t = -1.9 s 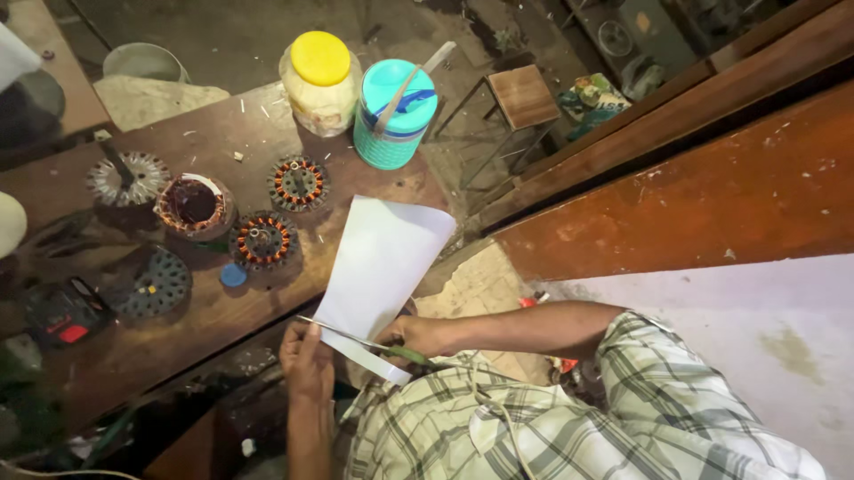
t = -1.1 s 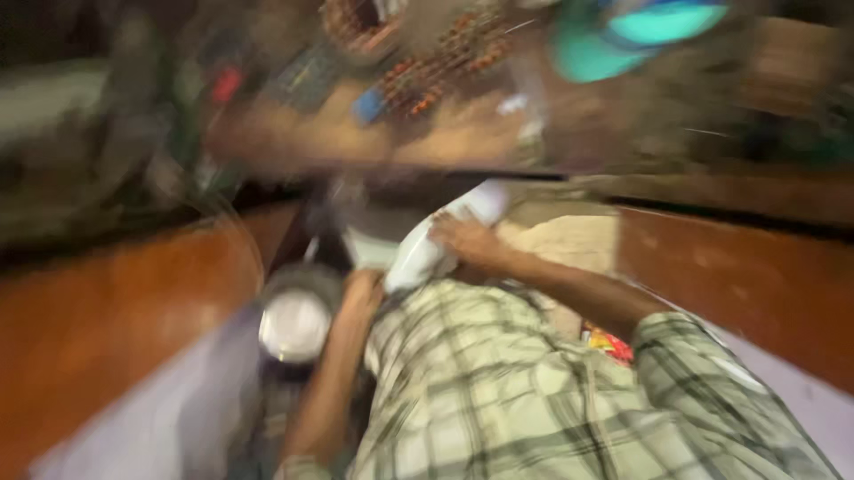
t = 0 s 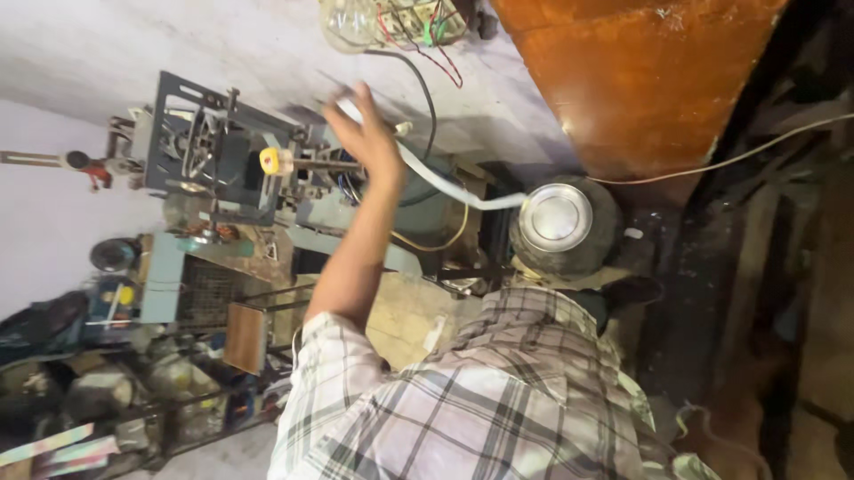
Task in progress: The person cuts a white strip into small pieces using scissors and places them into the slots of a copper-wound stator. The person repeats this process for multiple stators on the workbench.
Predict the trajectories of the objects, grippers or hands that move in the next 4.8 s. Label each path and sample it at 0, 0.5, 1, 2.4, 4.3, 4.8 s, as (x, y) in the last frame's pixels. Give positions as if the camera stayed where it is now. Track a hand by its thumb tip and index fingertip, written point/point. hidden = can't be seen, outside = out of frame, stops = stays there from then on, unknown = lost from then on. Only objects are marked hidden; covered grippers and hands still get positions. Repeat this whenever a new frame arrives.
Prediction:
large white insulation sheet: (712, 202) (678, 198) stops
long white strip: (430, 176) (423, 117) (452, 131) (672, 259) (656, 250) (658, 257)
left hand: (360, 84)/(349, 90) outside/(365, 8) (377, 8)/(387, 23) (424, 10)/(430, 12) outside unknown
right hand: (692, 263)/(691, 277) (652, 306)/(652, 313) (644, 327)/(648, 327) (696, 269)/(694, 266) (687, 261)/(682, 259) (692, 275)/(688, 274)

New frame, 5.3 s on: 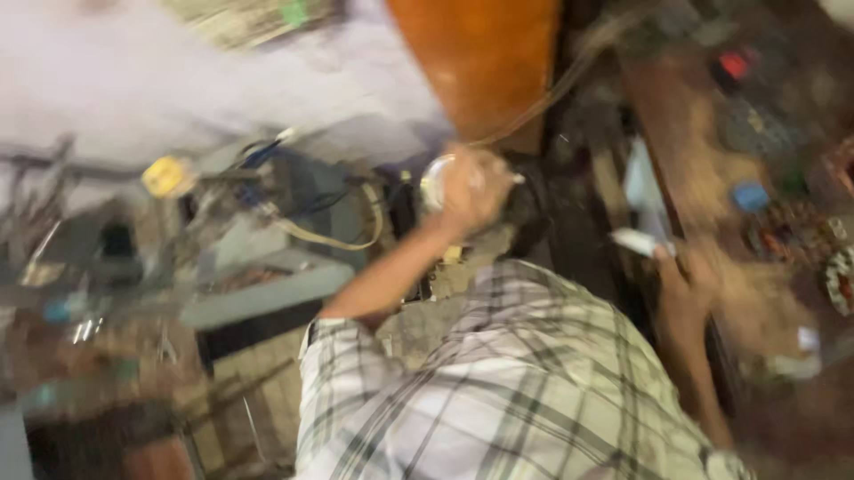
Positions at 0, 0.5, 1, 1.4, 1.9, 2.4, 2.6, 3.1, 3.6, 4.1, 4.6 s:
green-handled scissors: (787, 364) (787, 364) (787, 364) outside (850, 268) outside outside outside outside (853, 262) (851, 260)
long white strip: (638, 241) (589, 209) (767, 177) (813, 173) (815, 175) (814, 171) stops
left hand: (500, 169)/(489, 159) (691, 198)/(706, 184) (811, 205)/(820, 198) (839, 221)/(849, 217) (837, 238)/(841, 234) (837, 233)/(843, 229) (838, 234)/(843, 230) (841, 228)/(846, 225) (844, 224)/(850, 221) (838, 217)/(847, 216) (836, 224)/(844, 223)
right hand: (656, 246)/(652, 255) (788, 221)/(783, 215) outside (816, 326)/outside (748, 255)/(793, 254) (759, 248)/(816, 251) (758, 251)/(804, 251) (759, 249)/(816, 250) stops

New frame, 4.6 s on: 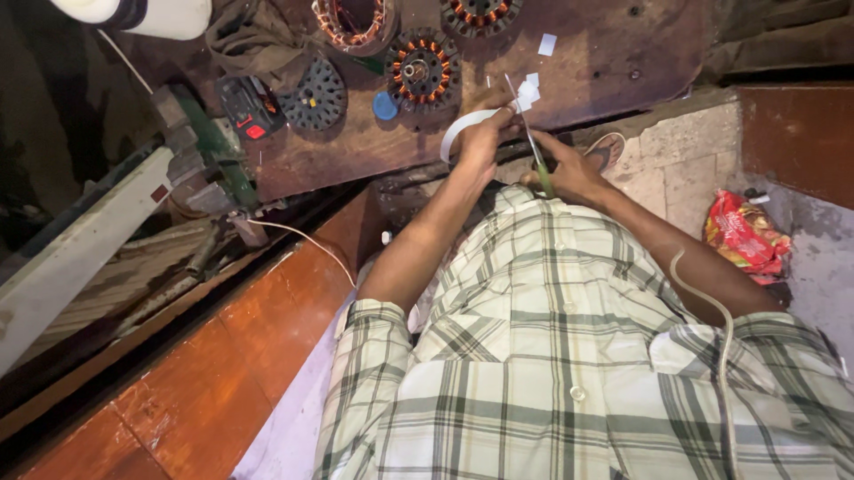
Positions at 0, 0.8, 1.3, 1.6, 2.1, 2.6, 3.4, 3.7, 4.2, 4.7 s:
green-handled scissors: (532, 143) (530, 142) (532, 142) (531, 141) (532, 142) (533, 148) (605, 42) stops
long white strip: (460, 124) (460, 125) (460, 127) (458, 126) (457, 128) (455, 127) outside (371, 11) (395, 14) (395, 14)
left hand: (510, 109)/(511, 97) (511, 114)/(508, 106) (507, 112)/(507, 103) (511, 111)/(508, 106) (503, 111)/(503, 102) (505, 113)/(504, 107) outside (375, 29)/(355, 36) (385, 104)/(382, 99) (494, 110)/(490, 101)
right hand: (523, 183)/(528, 130) (519, 186)/(527, 131) (523, 185)/(529, 135) (522, 185)/(528, 134) (522, 185)/(530, 138) (522, 184)/(530, 134) (512, 115)/(511, 82) (515, 98)/(508, 80) (520, 97)/(521, 79) (537, 73)/(534, 57)

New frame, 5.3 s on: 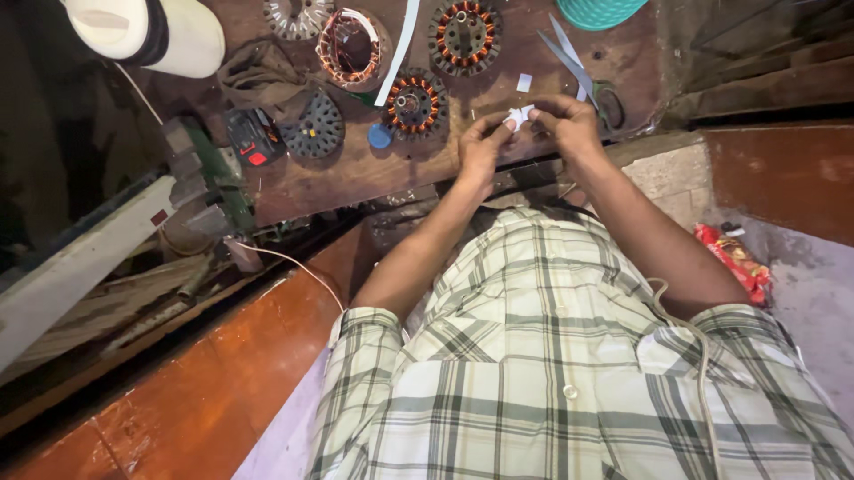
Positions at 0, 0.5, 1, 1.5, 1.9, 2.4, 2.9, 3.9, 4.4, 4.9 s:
copper-wound stator with shaft: (464, 36) (464, 36) (464, 36) (464, 36) (464, 36) (464, 36) (464, 36) (464, 36) (500, 64) (501, 123)
small white insulation piece: (524, 113) (518, 121) (525, 114) (525, 121) (530, 119) (526, 127) (525, 128) (520, 136) (525, 99) (549, 95)
left hand: (511, 124)/(510, 116) (510, 129)/(513, 119) (514, 119)/(510, 108) (518, 124)/(522, 119) (524, 128)/(528, 122) (517, 135)/(521, 125) (517, 131)/(522, 124) (514, 111)/(494, 98) (467, 36)/(470, 54) (473, 91)/(483, 106)
right hand: (532, 114)/(531, 104) (528, 121)/(526, 108) (533, 114)/(531, 104) (531, 121)/(532, 113) (536, 124)/(537, 109) (533, 131)/(530, 118) (535, 128)/(529, 123) (522, 140)/(520, 134) (529, 100)/(524, 92) (555, 96)/(554, 85)

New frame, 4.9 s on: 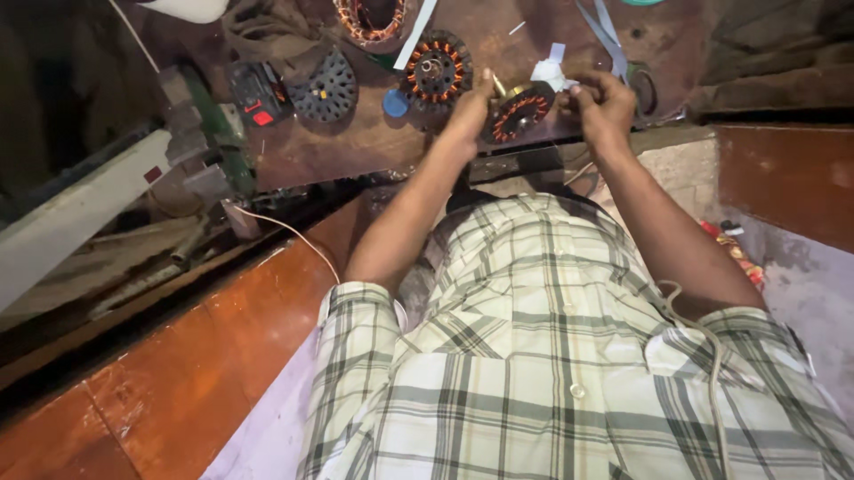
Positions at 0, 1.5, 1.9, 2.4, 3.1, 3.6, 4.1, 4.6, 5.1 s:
copper-wound stator with shaft: (520, 112) (496, 97) (499, 95) (504, 96) (539, 131) (543, 124) (531, 97) (536, 113) (537, 111)
left hand: (490, 74)/(498, 91) (523, 104)/(515, 87) (525, 102)/(520, 86) (527, 102)/(525, 83) (532, 160)/(532, 132) (538, 149)/(537, 118) (531, 108)/(530, 87) (526, 107)/(520, 73) (529, 110)/(525, 78)
right hand: (576, 86)/(575, 74) (543, 103)/(534, 96) (546, 102)/(539, 96) (542, 103)/(536, 95) (557, 154)/(553, 127) (558, 140)/(563, 110) (545, 106)/(550, 95) (552, 96)/(555, 71) (557, 89)/(565, 68)

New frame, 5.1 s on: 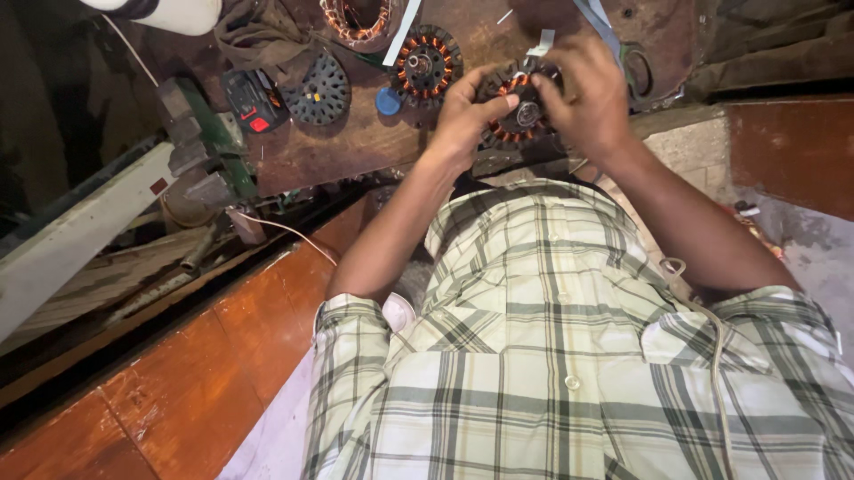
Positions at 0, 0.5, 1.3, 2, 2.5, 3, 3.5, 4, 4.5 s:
copper-wound stator with shaft: (518, 104) (500, 87) (512, 84) (512, 84) (512, 84) (506, 91) (504, 92) stops
left hand: (515, 103)/(510, 70) (506, 103)/(505, 71) (518, 86)/(520, 84) (521, 90)/(521, 87) (519, 91)/(512, 81) (509, 101)/(503, 72) (515, 100)/(511, 73) (510, 97)/(507, 81) (506, 98)/(504, 86)
right hand: (539, 79)/(546, 58) (518, 94)/(526, 78) (537, 86)/(532, 85) (531, 87)/(528, 83) (536, 99)/(525, 76) (535, 94)/(533, 86) (531, 93)/(525, 82) (525, 98)/(518, 89) (520, 96)/(514, 79)

